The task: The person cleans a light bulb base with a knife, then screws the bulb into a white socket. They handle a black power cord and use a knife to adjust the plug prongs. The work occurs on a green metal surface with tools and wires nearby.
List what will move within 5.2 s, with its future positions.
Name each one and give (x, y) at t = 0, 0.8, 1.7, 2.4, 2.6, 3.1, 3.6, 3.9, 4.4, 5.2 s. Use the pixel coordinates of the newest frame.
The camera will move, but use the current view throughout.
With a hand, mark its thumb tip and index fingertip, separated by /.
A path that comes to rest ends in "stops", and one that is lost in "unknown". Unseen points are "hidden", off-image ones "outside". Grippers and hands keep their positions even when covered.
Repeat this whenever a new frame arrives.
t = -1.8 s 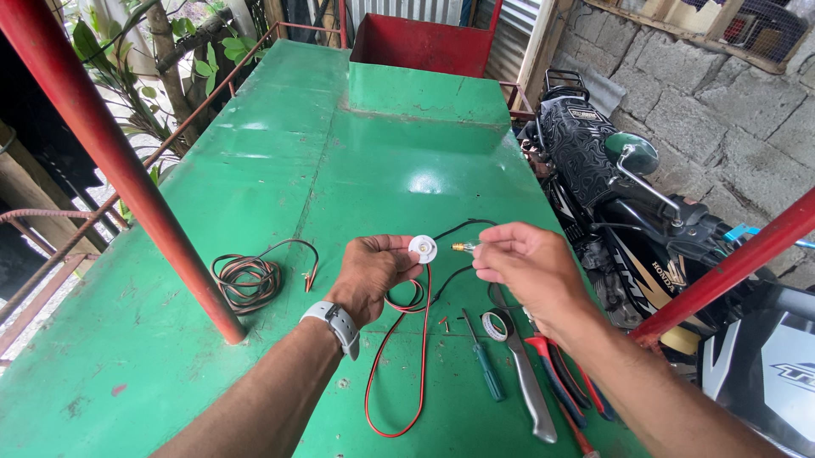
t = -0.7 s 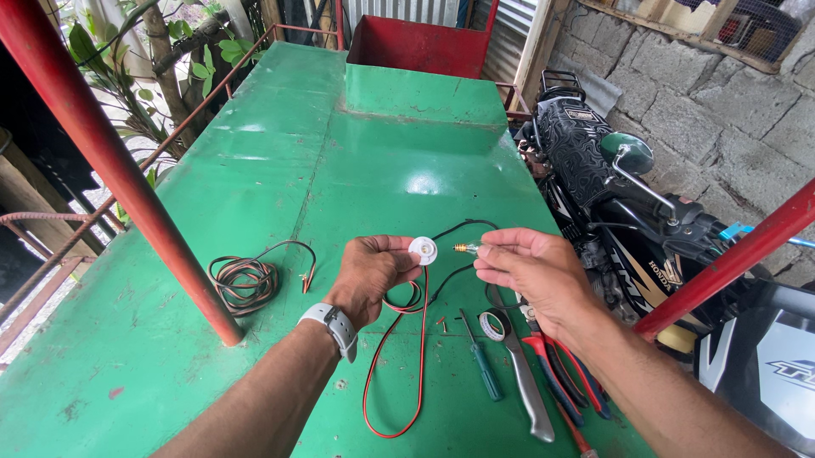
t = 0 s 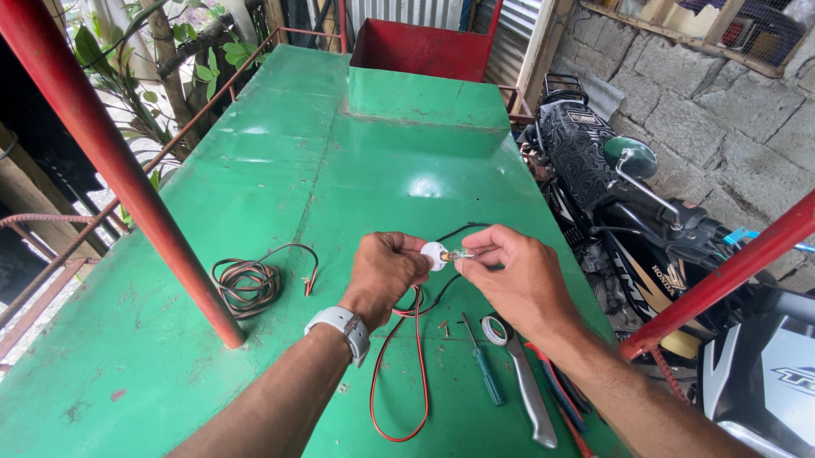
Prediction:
left hand: (430, 260)/(428, 251) (432, 262)/(431, 253) (433, 261)/(432, 255) (432, 261)/(432, 254) (434, 262)/(432, 255) (432, 264)/(432, 256) (434, 261)/(431, 257) (445, 262)/(437, 233) (440, 258)/(440, 247) (444, 255)/(444, 249)
right hand: (461, 263)/(468, 244) (463, 271)/(468, 252) (457, 264)/(466, 266) (454, 275)/(472, 252) (457, 271)/(472, 266) (458, 270)/(474, 272) (458, 276)/(469, 275) (466, 264)/(472, 258) (467, 262)/(465, 248) (465, 260)/(464, 251)

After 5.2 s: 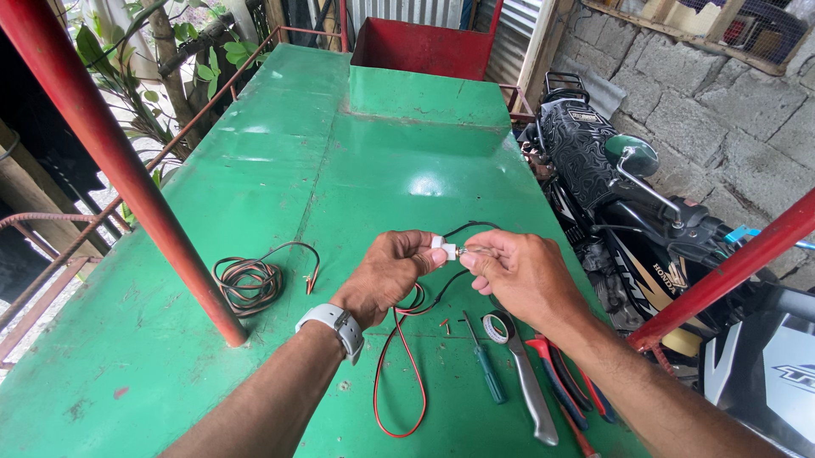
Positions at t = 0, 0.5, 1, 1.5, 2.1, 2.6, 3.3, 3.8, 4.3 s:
small clear light bulb: (467, 253) (468, 254) (466, 256) (473, 244) (455, 175) (389, 184) (362, 263) (354, 288) (344, 310)
white bulb socket: (443, 249) (444, 250) (443, 251) (449, 247) (447, 209) (390, 211) (359, 284) (356, 311) (356, 319)
red and black socket wire: (399, 434) (399, 434) (398, 433) (402, 436) (402, 445) (440, 445) (471, 448) (456, 455) (463, 451)
left hand: (444, 253)/(444, 248) (446, 255)/(445, 246) (448, 256)/(450, 251) (451, 254)/(451, 250) (429, 207)/(446, 219) (378, 214)/(395, 220) (358, 283)/(363, 288) (356, 319)/(349, 310) (356, 333)/(346, 316)
right hand: (466, 259)/(465, 249) (469, 255)/(465, 254) (469, 257)/(466, 258) (472, 244)/(471, 234) (455, 246)/(446, 245) (443, 284)/(445, 299) (477, 366)/(478, 368) (476, 381)/(477, 379) (463, 393)/(466, 388)

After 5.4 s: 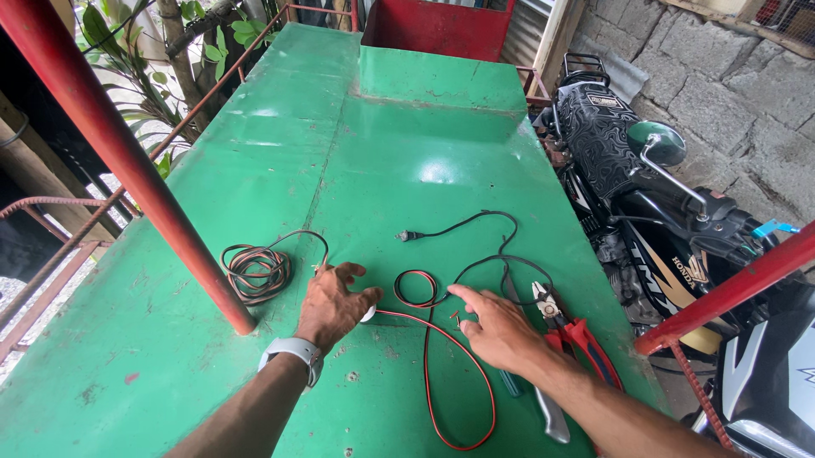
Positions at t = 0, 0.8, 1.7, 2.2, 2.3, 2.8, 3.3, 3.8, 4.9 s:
black power cord with plug: (506, 242) (506, 242) (495, 278) (468, 288) (460, 275) (485, 278) (489, 279) (484, 267) (462, 243)
left hand: (379, 293)/(359, 272) (432, 265)/(433, 249) (448, 304)/(458, 298) (475, 217)/(460, 257) (475, 230)/(468, 249) (472, 296)/(464, 294) (471, 305)/(461, 296) (470, 285)/(466, 285) (466, 202)/(464, 211)
right hand: (467, 327)/(456, 289) (457, 315)/(449, 286) (529, 255)/(510, 257) (454, 258)/(439, 275) (445, 271)/(429, 283) (498, 243)/(487, 239) (508, 233)/(494, 233) (502, 226)/(499, 230) (457, 256)/(455, 261)

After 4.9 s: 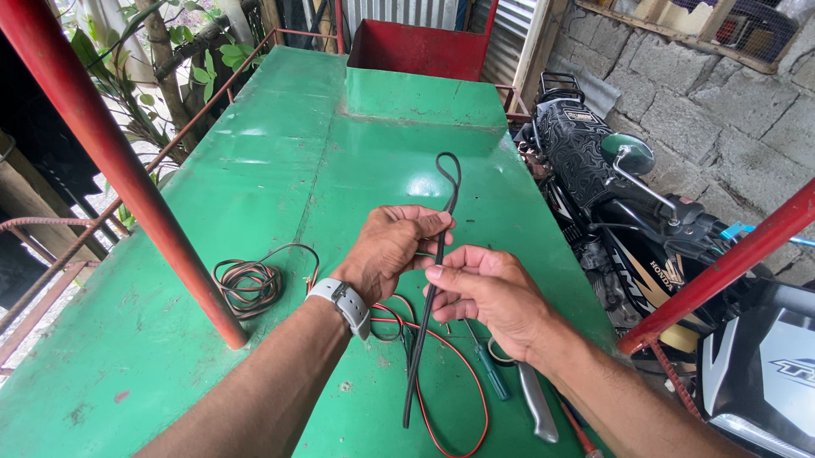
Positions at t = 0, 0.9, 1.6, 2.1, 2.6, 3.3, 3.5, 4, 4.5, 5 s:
black power cord with plug: (439, 254) (474, 212) (472, 207) (472, 200) (474, 213) (472, 213) (472, 214) stops
left hand: (447, 217)/(446, 226) (465, 214)/(472, 209) (461, 217)/(467, 206) (458, 203)/(466, 203) (472, 196)/(480, 206) (461, 201)/(480, 205) (467, 201)/(478, 208) (467, 206)/(474, 214) stops
right hand: (440, 269)/(439, 273) (503, 199)/(490, 201) (509, 195)/(489, 193) (503, 175)/(487, 188) (499, 174)/(488, 187) (504, 176)/(492, 189) (502, 180)/(488, 191) (494, 189)/(482, 197) (492, 194)/(480, 201) (494, 195)/(477, 202)

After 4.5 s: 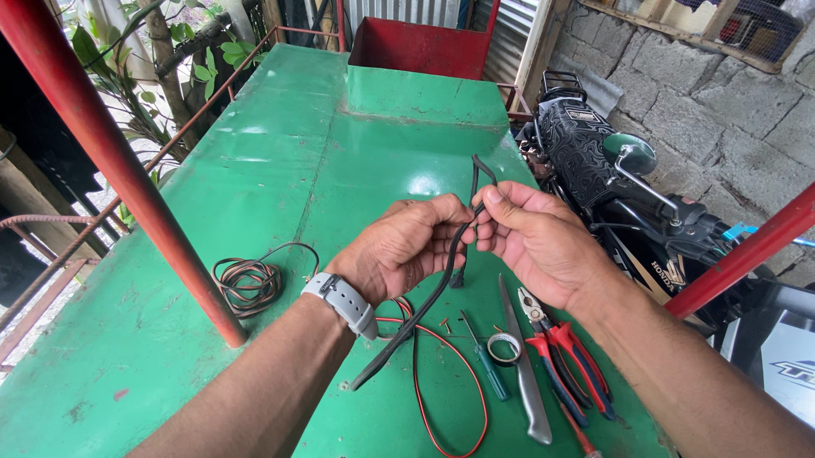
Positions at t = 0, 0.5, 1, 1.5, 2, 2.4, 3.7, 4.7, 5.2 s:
black power cord with plug: (471, 218) (471, 220) (469, 224) (473, 223) (471, 223) (468, 228) (482, 267) (448, 302) (449, 315)
left hand: (465, 212)/(473, 218) (465, 211)/(479, 216) (470, 212)/(476, 224) (470, 232)/(465, 228) (475, 227)/(461, 233) (472, 226)/(464, 237) (460, 286)/(458, 290) (360, 379)/(365, 376) (345, 382)/(354, 378)
right hand: (493, 194)/(480, 201) (495, 195)/(478, 202) (493, 199)/(479, 206) (489, 200)/(482, 214) (484, 204)/(480, 216) (484, 207)/(484, 219) (512, 190)/(504, 201) (515, 229)/(502, 232) (502, 241)/(490, 239)

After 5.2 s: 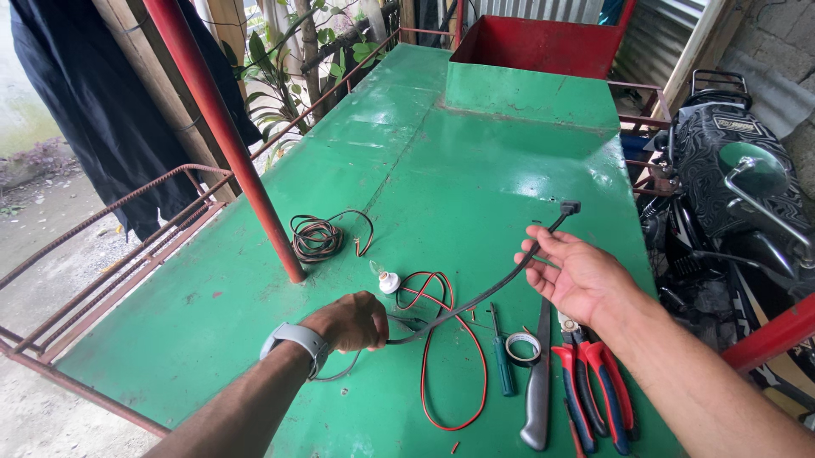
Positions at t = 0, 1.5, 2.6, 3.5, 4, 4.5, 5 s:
black power cord with plug: (478, 300) (391, 347) (389, 347) (400, 344) (419, 322) (411, 317) (394, 325)
silver knife: (540, 369) (513, 373) (499, 369) (497, 318) (459, 258) (462, 240) (449, 271)
left hand: (373, 345)/(382, 344) (399, 245)/(406, 242) (405, 250)/(408, 248) (405, 235)/(417, 242) (404, 237)/(418, 222) (403, 224)/(410, 213) (405, 214)/(411, 202)
right hand: (543, 232)/(532, 230) (522, 338)/(515, 319) (503, 372)/(511, 354) (491, 306)/(500, 291) (459, 243)/(443, 243) (459, 195)/(425, 203) (434, 233)/(414, 207)

